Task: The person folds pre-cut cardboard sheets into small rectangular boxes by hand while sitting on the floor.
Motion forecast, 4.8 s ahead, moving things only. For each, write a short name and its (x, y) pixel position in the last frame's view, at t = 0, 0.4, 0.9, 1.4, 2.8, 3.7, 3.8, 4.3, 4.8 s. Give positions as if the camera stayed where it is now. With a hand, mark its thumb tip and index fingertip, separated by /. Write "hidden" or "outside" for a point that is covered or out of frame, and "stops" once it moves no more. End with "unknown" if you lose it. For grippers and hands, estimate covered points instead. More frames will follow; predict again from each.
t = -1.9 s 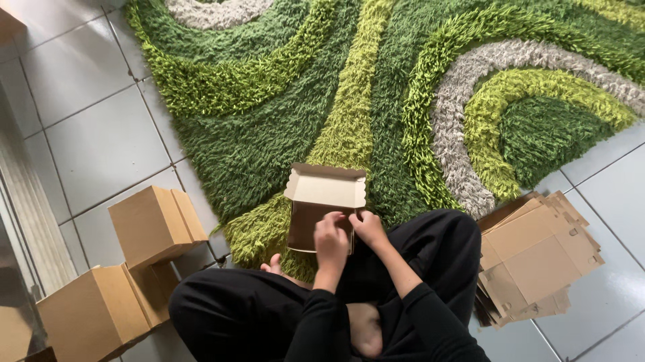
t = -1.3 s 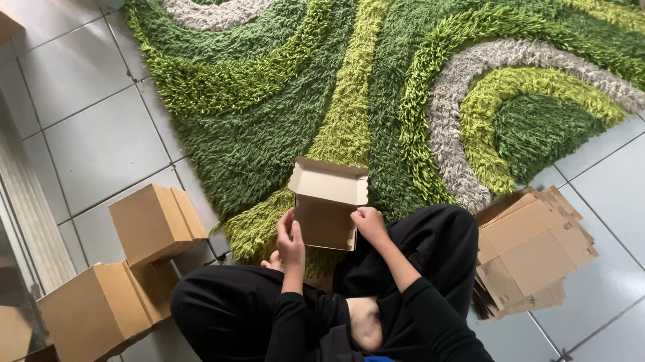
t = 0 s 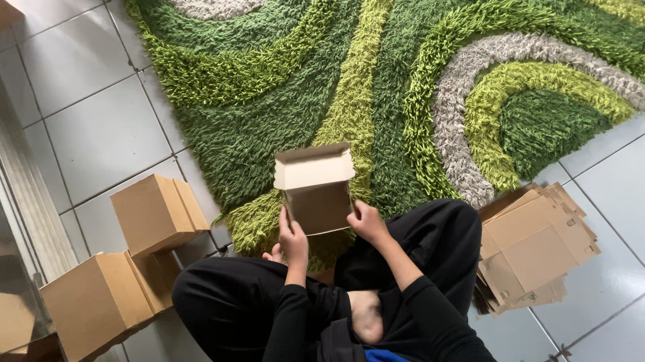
small brown cardboard box with scalloped lid: (315, 191) (318, 186) (323, 186) (322, 184) (329, 204) (343, 202) (344, 202) (344, 199) (342, 197)
left hand: (291, 220)/(283, 204) (297, 229)/(286, 202) (299, 215)/(293, 201) (300, 214)/(293, 198) (295, 222)/(283, 216) (318, 238)/(324, 232) (327, 240)/(327, 233) (325, 231)/(323, 229) (321, 230)/(321, 228)
right hand: (350, 215)/(357, 217) (355, 208)/(361, 211) (357, 192)/(363, 199) (358, 177)/(360, 169) (388, 210)/(391, 204) (335, 240)/(338, 244) (336, 238)/(340, 240) (338, 230)/(342, 231) (337, 233)/(342, 230)

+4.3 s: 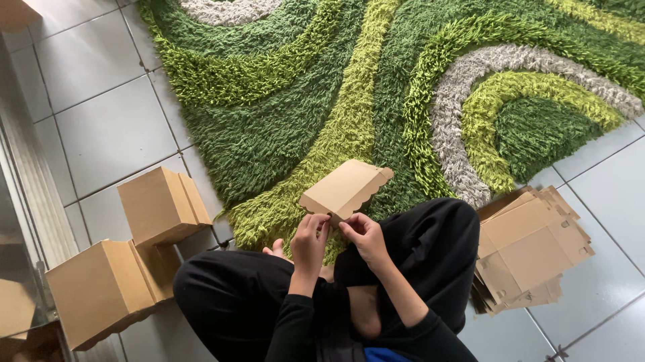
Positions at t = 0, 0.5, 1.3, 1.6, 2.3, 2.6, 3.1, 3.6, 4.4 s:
left hand: (327, 224)/(326, 221) (324, 223)/(323, 221) (331, 224)/(330, 220) (332, 224)/(331, 219) (336, 222)/(334, 224) (337, 222)/(336, 225) (336, 239)/(339, 218) (342, 246)/(343, 221) (340, 236)/(338, 207)
right hand: (339, 224)/(344, 225) (338, 226)/(344, 223) (342, 225)/(341, 219) (344, 223)/(342, 221) (344, 226)/(345, 224) (343, 225)/(346, 223) (345, 224)/(346, 220) (342, 218)/(346, 215) (345, 209)/(344, 211)

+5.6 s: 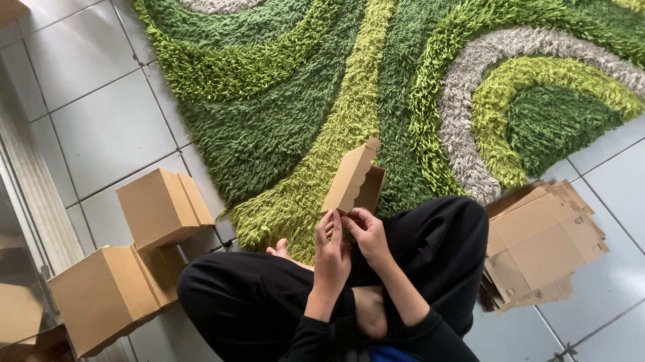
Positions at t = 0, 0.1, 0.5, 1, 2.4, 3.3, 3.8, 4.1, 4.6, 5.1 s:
small brown cardboard box with scalloped lid: (355, 183) (355, 183) (355, 181) (356, 182) (356, 188) (349, 195) (339, 198) (335, 197) (329, 203) (322, 202)
left hand: (343, 241)/(337, 212) (342, 242)/(338, 212) (344, 243)/(340, 211) (343, 242)/(339, 212) (334, 224)/(342, 224) (312, 217)/(317, 217) (301, 217)/(304, 210) (282, 217)/(289, 212) (360, 236)/(356, 233) (346, 231)/(342, 229)
right hand: (338, 218)/(340, 216) (342, 217)/(343, 218) (345, 215)/(346, 216) (340, 220)/(344, 215) (341, 229)/(343, 226) (393, 204)/(386, 198) (384, 194)/(381, 195) (373, 201)/(372, 202) (360, 215)/(365, 220) (370, 208)/(365, 214)

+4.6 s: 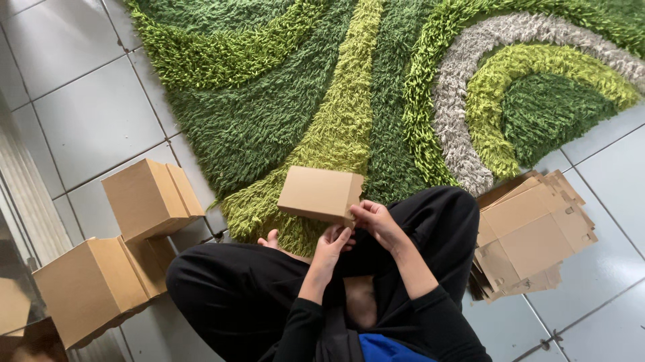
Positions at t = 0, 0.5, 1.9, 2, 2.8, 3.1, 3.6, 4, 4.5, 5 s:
left hand: (351, 229)/(348, 225) (337, 223)/(333, 221) (335, 224)/(334, 226) (337, 220)/(336, 223) (348, 220)/(344, 222) (343, 221)/(342, 223) (337, 222)/(331, 222) (340, 225)/(335, 222) stops
right hand: (352, 207)/(357, 212) (362, 200)/(356, 206) (353, 216)/(351, 211) (354, 216)/(353, 209) (354, 219)/(355, 213) (352, 220)/(352, 214) (343, 222)/(345, 217) (345, 223)/(346, 217) (349, 221)/(350, 216) (350, 219)/(350, 217)

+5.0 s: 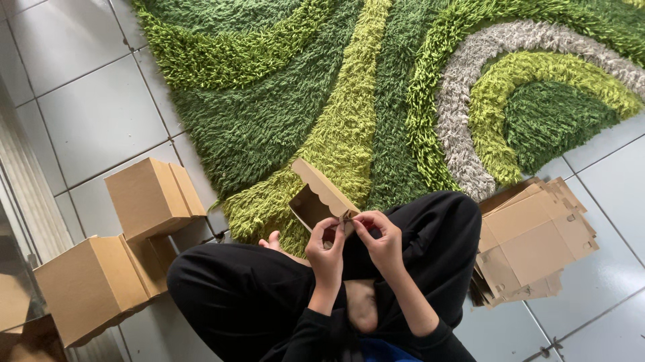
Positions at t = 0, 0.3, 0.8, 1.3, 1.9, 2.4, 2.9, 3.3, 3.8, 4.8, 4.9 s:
small brown cardboard box with scalloped lid: (322, 197) (322, 197) (326, 197) (325, 196) (343, 196) (339, 195) (344, 193) (349, 194) stops
left hand: (341, 224)/(339, 221) (345, 227)/(343, 223) (349, 225)/(344, 221) (338, 225)/(340, 227) (343, 229)/(348, 234) (308, 220)/(308, 213) (323, 226)/(310, 211) (334, 229)/(328, 208) (336, 228)/(330, 207) (341, 222)/(333, 204) (340, 223)/(332, 204)
right hand: (353, 221)/(354, 219) (351, 222)/(351, 221) (349, 223)/(350, 220) (344, 231)/(346, 226) (346, 242)/(354, 208) (352, 227)/(356, 206) (356, 227)/(357, 206) (357, 232)/(355, 211) (355, 235)/(349, 215) stops

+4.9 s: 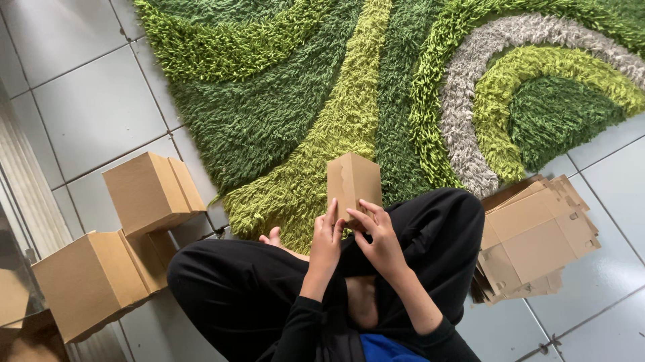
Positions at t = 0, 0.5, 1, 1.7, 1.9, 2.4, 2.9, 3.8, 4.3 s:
small brown cardboard box with scalloped lid: (354, 188) (352, 189) (353, 188) (355, 186) (355, 185) (344, 196) (332, 183) stops
left hand: (341, 220)/(334, 200) (339, 222)/(332, 203) (349, 224)/(340, 202) (356, 220)/(343, 198) (354, 220)/(342, 199) (336, 230)/(324, 216) (323, 211)/(310, 207) (326, 213)/(294, 200) (300, 204)/(305, 204)
right hand: (357, 232)/(349, 210) (351, 229)/(351, 206) (359, 226)/(371, 198) (363, 222)/(371, 197) (359, 224)/(369, 198) (346, 234)/(344, 203) (353, 217)/(376, 187) (354, 212)/(365, 192) (358, 208)/(371, 189)

